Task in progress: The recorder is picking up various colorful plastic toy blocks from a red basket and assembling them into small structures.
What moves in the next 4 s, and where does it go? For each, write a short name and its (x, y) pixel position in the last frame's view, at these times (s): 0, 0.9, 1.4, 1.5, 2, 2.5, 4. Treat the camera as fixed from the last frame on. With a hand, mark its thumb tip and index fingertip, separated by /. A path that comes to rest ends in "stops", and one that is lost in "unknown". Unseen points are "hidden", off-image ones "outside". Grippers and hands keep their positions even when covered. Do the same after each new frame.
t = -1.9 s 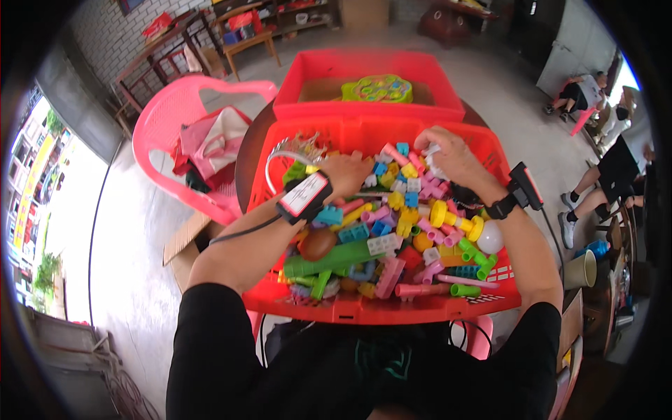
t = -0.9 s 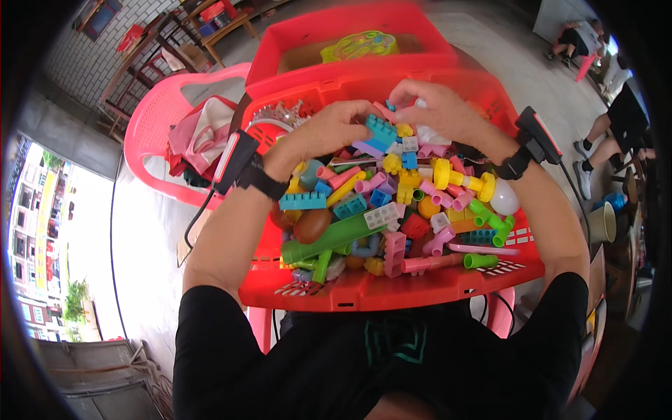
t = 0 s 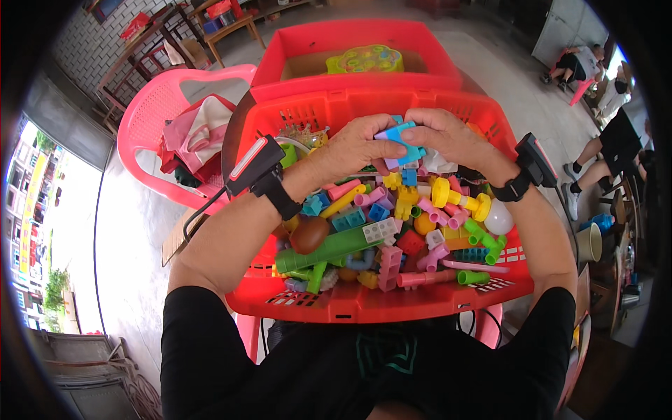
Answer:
white tissue: (438, 162) (434, 175) (437, 179) (437, 179) (441, 170) (428, 188) (448, 155)
purple building block: (391, 150) (386, 151) (389, 152) (390, 152) (377, 131) (391, 147) hidden
left hand: (404, 150)/(404, 141) (401, 176)/(397, 128) (398, 174)/(411, 127) (400, 172)/(413, 128) (386, 148)/(387, 110) (392, 168)/(400, 117) (345, 152)/(360, 136)
right hand: (403, 135)/(410, 138) (399, 165)/(405, 136) (400, 163)/(403, 158) (403, 160)/(403, 159) (411, 152)/(414, 144) (389, 165)/(389, 144) (421, 127)/(418, 118)

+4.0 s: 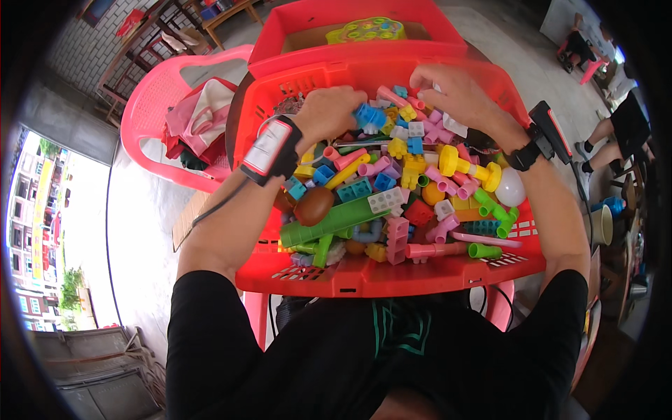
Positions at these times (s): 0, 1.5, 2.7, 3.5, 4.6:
white tissue: (454, 123) hidden (469, 108) (439, 121) (439, 137)
pink pipe assembly: (404, 103) (404, 103) (425, 73) (349, 51) (369, 101)
green cross connector with pink tube: hidden hidden (429, 108) (413, 85) (416, 106)
lilac cross connector with pink tube: hidden hidden hidden (386, 60) (384, 97)
left hand: (347, 123)/(362, 107) (360, 127)/(357, 128) (398, 114)/(399, 80) (366, 60)/(378, 59) (374, 111)/(391, 76)
right hand: (423, 94)/(420, 85) (438, 112)/(430, 110) (431, 86)/(431, 75) (417, 68)/(409, 61) (401, 80)/(394, 89)

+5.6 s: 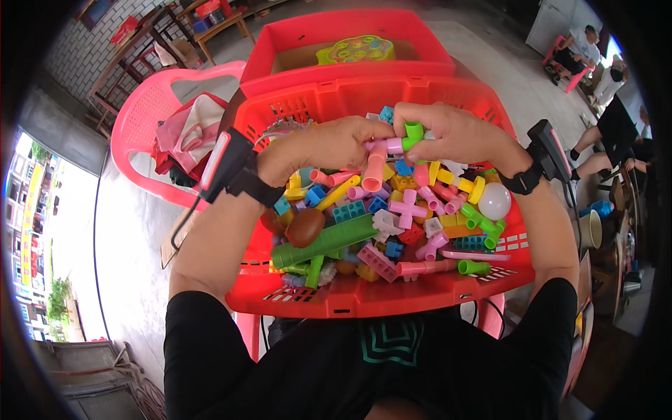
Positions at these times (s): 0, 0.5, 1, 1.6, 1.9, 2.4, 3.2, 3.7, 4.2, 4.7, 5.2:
white tissue: (455, 168) (498, 132) (470, 144) (435, 160) (431, 171) (460, 160) (482, 153) (483, 166) (454, 142) (454, 157) (453, 177)
pink pipe assembly: (376, 147) (345, 134) (351, 173) (382, 130) (387, 135) (379, 132) (366, 128) (356, 153) (358, 141) (329, 140) (381, 168)
green cross connector with pink tube: (413, 136) (464, 99) hidden hidden hidden (407, 136) stops
lilac cross connector with pink tube: (380, 148) (324, 157) (359, 144) (398, 130) (399, 136) (420, 140) (421, 141) (415, 168) (412, 94) (402, 133) (413, 147)
left hand: (372, 168)/(401, 144) (377, 151)/(400, 160) (390, 170)/(401, 158) (391, 135)/(380, 66) (390, 149)/(378, 132) (367, 185)/(382, 170) (395, 148)/(386, 122) (404, 197)/(389, 176) (405, 168)/(400, 138) (390, 167)/(376, 154) (391, 204)/(402, 183)
right hand: (409, 154)/(409, 138) (450, 115)/(435, 93) (390, 161)/(378, 137) (387, 121)/(388, 115) (382, 130)/(397, 118) (412, 141)/(406, 122) (420, 146)/(423, 145) (420, 176)/(423, 170) (412, 94)/(402, 92) (395, 148)/(404, 142) (408, 178)/(407, 159)

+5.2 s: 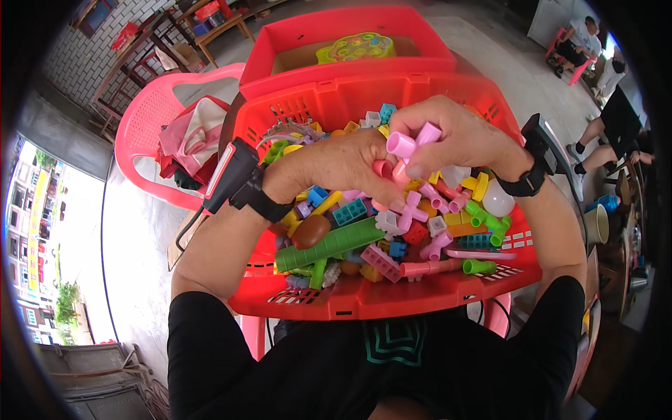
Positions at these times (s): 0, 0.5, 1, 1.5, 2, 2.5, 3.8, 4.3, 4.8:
white tissue: (455, 175) (488, 158) (526, 138) (471, 166) (433, 184) hidden hidden (476, 146) (445, 155)
pink pipe assembly: (381, 168) (361, 152) (354, 196) (354, 117) (350, 102) (375, 127) (395, 171) (377, 115) (378, 106)
lilac cross connector with pink tube: (414, 145) (434, 163) (536, 101) (421, 148) stops
left hand: (393, 205)/(403, 183) (390, 199)/(387, 183) (386, 220)/(377, 213) (397, 134)/(384, 117) (342, 57)/(362, 68) (368, 88)/(373, 86) (378, 181)/(387, 174) (375, 140)/(378, 124) (384, 106)/(377, 96)
right hand: (408, 178)/(407, 158) (425, 188)/(418, 161) (522, 155)/(507, 126) (426, 121)/(422, 86) (380, 159)/(373, 128) (422, 128)/(415, 116) (423, 182)/(432, 172) (430, 133)/(436, 117) (393, 132)/(393, 116)

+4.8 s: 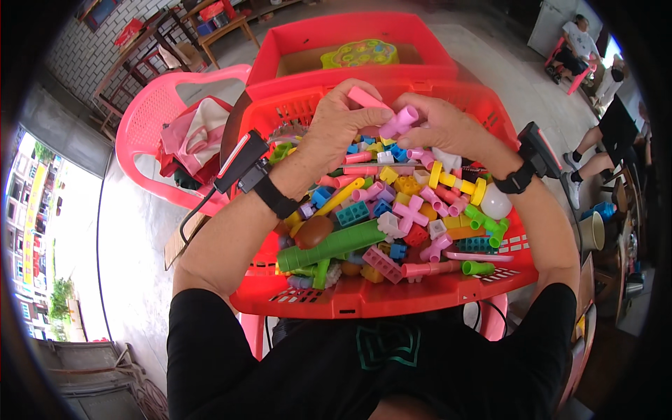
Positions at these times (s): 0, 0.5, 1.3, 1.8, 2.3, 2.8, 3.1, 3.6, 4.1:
white tissue: (446, 160) (445, 171) (490, 134) (482, 143) (473, 154) (474, 149) (475, 145) (441, 137) hidden
silver toy wand: (404, 165) (404, 165) (404, 165) (404, 165) (409, 165) (404, 133) (413, 85) (419, 84) (475, 113)
pink pipe assembly: (383, 111) (401, 138) hidden hidden hidden hidden hidden hidden hidden
left hand: (390, 111)/(383, 102) (389, 152)/(382, 128) (346, 127)/(341, 119) (360, 173)/(358, 156) (367, 177)/(367, 163) (364, 126)/(363, 103) (355, 88)/(337, 38) (413, 136)/(416, 131) (415, 168)/(427, 147)
right hand: (397, 137)/(397, 121) (394, 138)/(404, 130) (455, 106)/(453, 93) (421, 152)/(420, 139) (432, 133)/(424, 117) (425, 143)/(426, 137) (435, 121)/(436, 119) (423, 77)/(417, 71) (402, 129)/(402, 103)

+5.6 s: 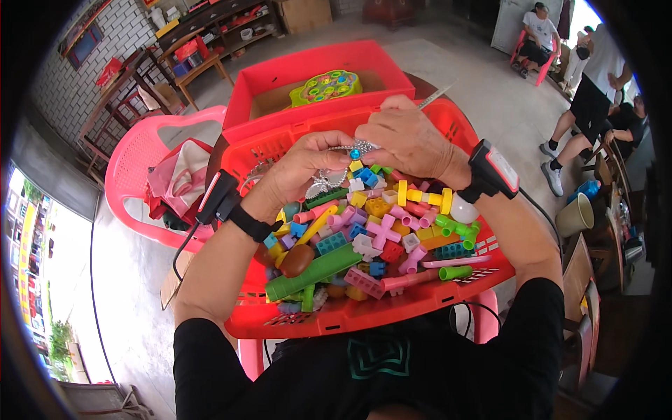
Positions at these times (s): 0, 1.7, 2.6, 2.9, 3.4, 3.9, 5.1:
white tissue: hidden (360, 130) (440, 66) (370, 132) (416, 82) (368, 192) (405, 168)
silver toy wand: (372, 144) (350, 148) (360, 134) (349, 153) (375, 161) (305, 124) (346, 92)
left hand: (345, 159)/(358, 146) (360, 146)/(363, 138) (349, 143)/(351, 126) (359, 154)/(361, 145) (366, 173)/(379, 155) (313, 123)/(309, 120) (343, 207)/(342, 196)
right hand: (369, 157)/(365, 140) (380, 119)/(366, 106) (445, 64)/(438, 56) (386, 117)/(380, 102) (427, 82)/(421, 62) (368, 175)/(363, 170) (400, 158)/(368, 149)

